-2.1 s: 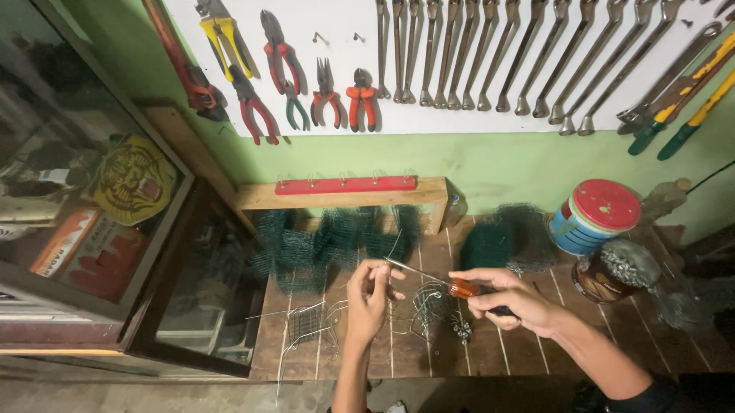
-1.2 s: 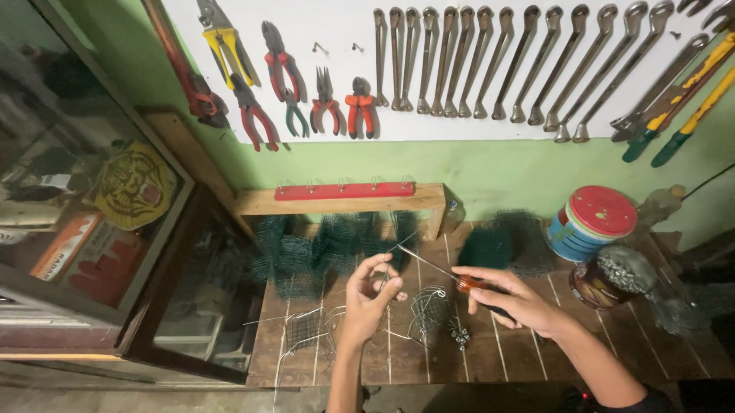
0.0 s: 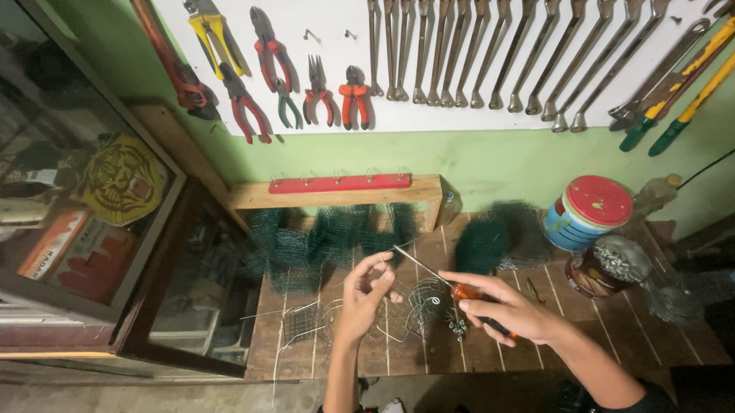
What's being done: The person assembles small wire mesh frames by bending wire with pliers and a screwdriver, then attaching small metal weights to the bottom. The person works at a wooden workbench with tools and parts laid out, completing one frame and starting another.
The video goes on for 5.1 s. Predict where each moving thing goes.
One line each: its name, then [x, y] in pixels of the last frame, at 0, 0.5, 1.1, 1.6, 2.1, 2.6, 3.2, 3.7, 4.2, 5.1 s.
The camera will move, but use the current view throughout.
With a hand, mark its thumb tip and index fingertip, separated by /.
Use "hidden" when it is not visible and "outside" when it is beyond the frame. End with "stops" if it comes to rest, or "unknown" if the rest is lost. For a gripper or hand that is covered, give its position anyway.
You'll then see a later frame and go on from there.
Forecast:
orange and black screwdriver: [455, 289] [454, 289] [456, 290] [456, 290] [456, 290] [455, 290] [447, 297] [450, 297] [436, 261] [432, 224]
small wire mesh frame: [385, 281] [384, 280] [385, 280] [385, 281] [386, 279] [386, 280] [387, 287] [389, 290] [386, 276] [407, 298]
left hand: [392, 274]/[393, 255] [392, 273]/[392, 254] [395, 274]/[393, 251] [395, 275]/[394, 252] [396, 276]/[393, 252] [395, 274]/[394, 252] [398, 280]/[397, 262] [403, 282]/[395, 265] [392, 266]/[396, 253] [401, 277]/[412, 271]
right hand: [464, 304]/[440, 271] [463, 306]/[442, 272] [464, 305]/[443, 273] [464, 305]/[443, 273] [465, 305]/[444, 274] [460, 306]/[439, 272] [454, 318]/[437, 282] [481, 322]/[440, 286] [489, 290]/[440, 254] [416, 254]/[423, 247]

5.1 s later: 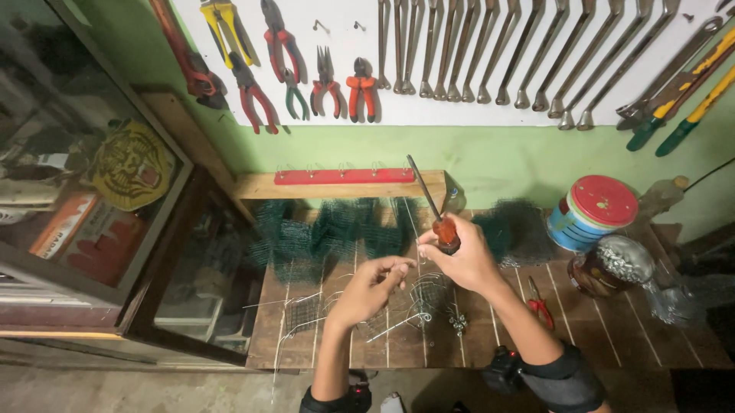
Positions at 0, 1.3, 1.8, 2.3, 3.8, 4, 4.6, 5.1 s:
orange and black screwdriver: [438, 217] [488, 218] [484, 251] [475, 270] [458, 254] [473, 271] [465, 287] [461, 290]
small wire mesh frame: [411, 289] [405, 275] [394, 275] [392, 268] [392, 280] [392, 283] [395, 279] [389, 272]
left hand: [406, 268]/[416, 263] [441, 259]/[435, 242] [422, 244]/[417, 230] [421, 239]/[420, 225] [420, 246]/[419, 247] [418, 247]/[416, 248] [415, 250]/[412, 248] [409, 231]/[409, 224]
right hand: [421, 246]/[428, 240] [452, 241]/[467, 236] [477, 259]/[488, 229] [475, 284]/[467, 255] [480, 283]/[467, 258] [474, 283]/[467, 257] [476, 283]/[453, 270] [467, 290]/[450, 267]

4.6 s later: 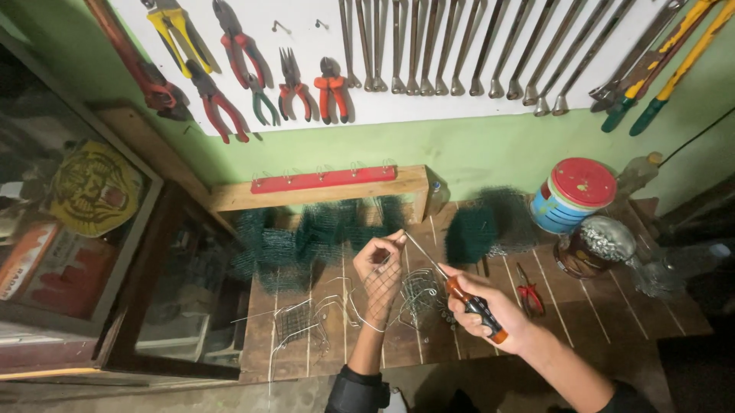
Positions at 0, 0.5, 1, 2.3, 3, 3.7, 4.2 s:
orange and black screwdriver: [452, 285] [456, 288] [456, 286] [477, 255] [478, 215] [497, 224] [499, 248]
small wire mesh frame: [382, 282] [376, 275] [376, 280] [376, 273] [390, 280] [422, 282] [427, 285]
left hand: [400, 251]/[397, 249] [394, 232]/[392, 225] [395, 235]/[396, 226] [403, 248]/[398, 239] [420, 253]/[409, 234] [440, 256]/[439, 243] [434, 262]/[432, 253]
right hand: [463, 280]/[440, 267] [454, 288]/[436, 265] [452, 288]/[436, 267] [518, 282]/[474, 236] [440, 236]/[454, 225] [454, 234]/[472, 227] [450, 245]/[468, 244]

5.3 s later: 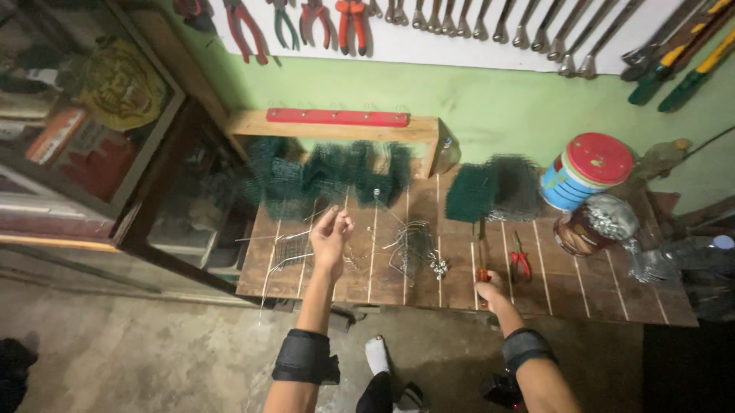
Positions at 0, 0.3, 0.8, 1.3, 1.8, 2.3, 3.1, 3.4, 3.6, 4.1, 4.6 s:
small wire mesh frame: [356, 226] [320, 246] [295, 252] [290, 251] [293, 243] [306, 252] [299, 250] [301, 253] [302, 258] [302, 253] [304, 249]
bent wire hook piece: hidden hidden hidden hidden [376, 257] [368, 240] [365, 226] [358, 223] [356, 224] [351, 230] [348, 227]
left hand: [342, 217]/[339, 205] [306, 236]/[305, 230] [283, 247]/[280, 241] [276, 244]/[275, 236] [274, 247]/[274, 240] [294, 239]/[295, 232] [299, 238]/[301, 221] [311, 234]/[317, 229] [309, 243]/[322, 235] stops
right hand: [473, 284]/[476, 276] [472, 285]/[480, 270] [463, 280]/[480, 264] [411, 255]/[414, 245] [380, 254]/[378, 256] [376, 235]/[374, 234] [376, 228]/[374, 226] [371, 225]/[372, 223] [370, 226]/[372, 225] [364, 234]/[369, 236] [364, 232]/[365, 233]

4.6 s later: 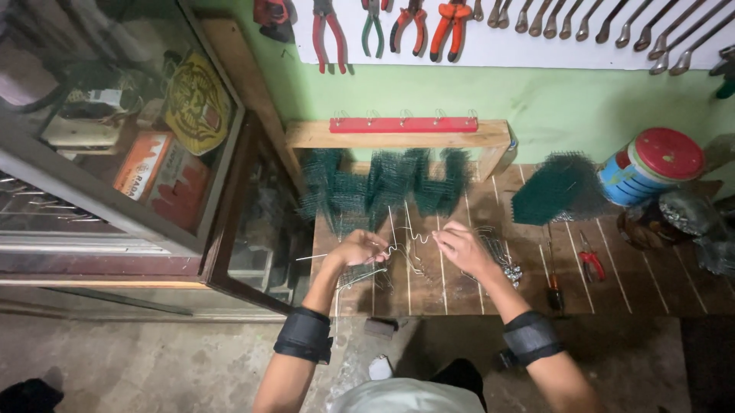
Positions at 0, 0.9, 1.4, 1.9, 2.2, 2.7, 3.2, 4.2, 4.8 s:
small wire mesh frame: [367, 258] [389, 251] [388, 247] [378, 244] [376, 249] [381, 255] [392, 252] [594, 247] [648, 250]
bent wire hook piece: [416, 234] [440, 228] [443, 226] hidden hidden hidden hidden hidden hidden
left hand: [378, 253]/[387, 248] [395, 245]/[406, 234] [397, 235]/[398, 222] [388, 226]/[386, 214] [383, 230]/[378, 213] [395, 234]/[396, 230] [400, 226]/[401, 222] [602, 236]/[596, 215] [653, 237]/[647, 222]
right hand: [434, 239]/[435, 240] [456, 233]/[461, 235] [461, 232]/[460, 228] [458, 249]/[447, 240] [435, 227]/[440, 208] [400, 226]/[396, 221] [413, 219]/[412, 218] [625, 216]/[627, 214] [669, 226]/[671, 217]

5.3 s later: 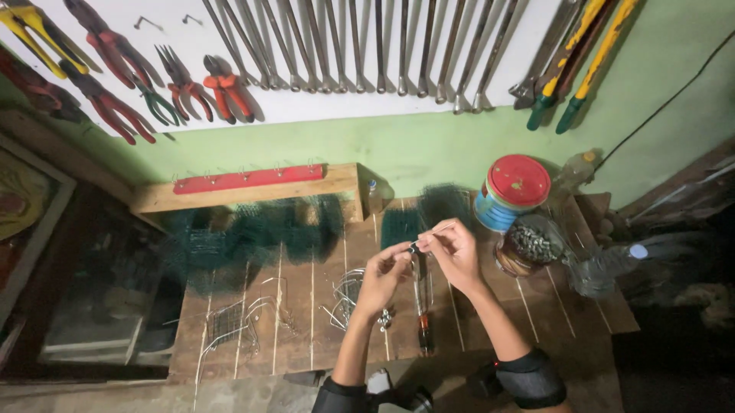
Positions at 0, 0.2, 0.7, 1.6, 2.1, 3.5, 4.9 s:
small wire mesh frame: [418, 272] [412, 269] [444, 252] [518, 249] [511, 253] [506, 264] [503, 259]
left hand: [408, 258]/[411, 245] [411, 256]/[412, 241] [435, 234]/[436, 218] [496, 240]/[488, 227] [503, 246]/[495, 231] [497, 252]/[488, 239] [495, 254]/[487, 241]
right hand: [430, 237]/[432, 232] [429, 233]/[432, 229] [476, 232]/[475, 225] [554, 241]/[549, 233] [530, 241]/[521, 231] [521, 237]/[514, 227] [551, 204]/[546, 197]

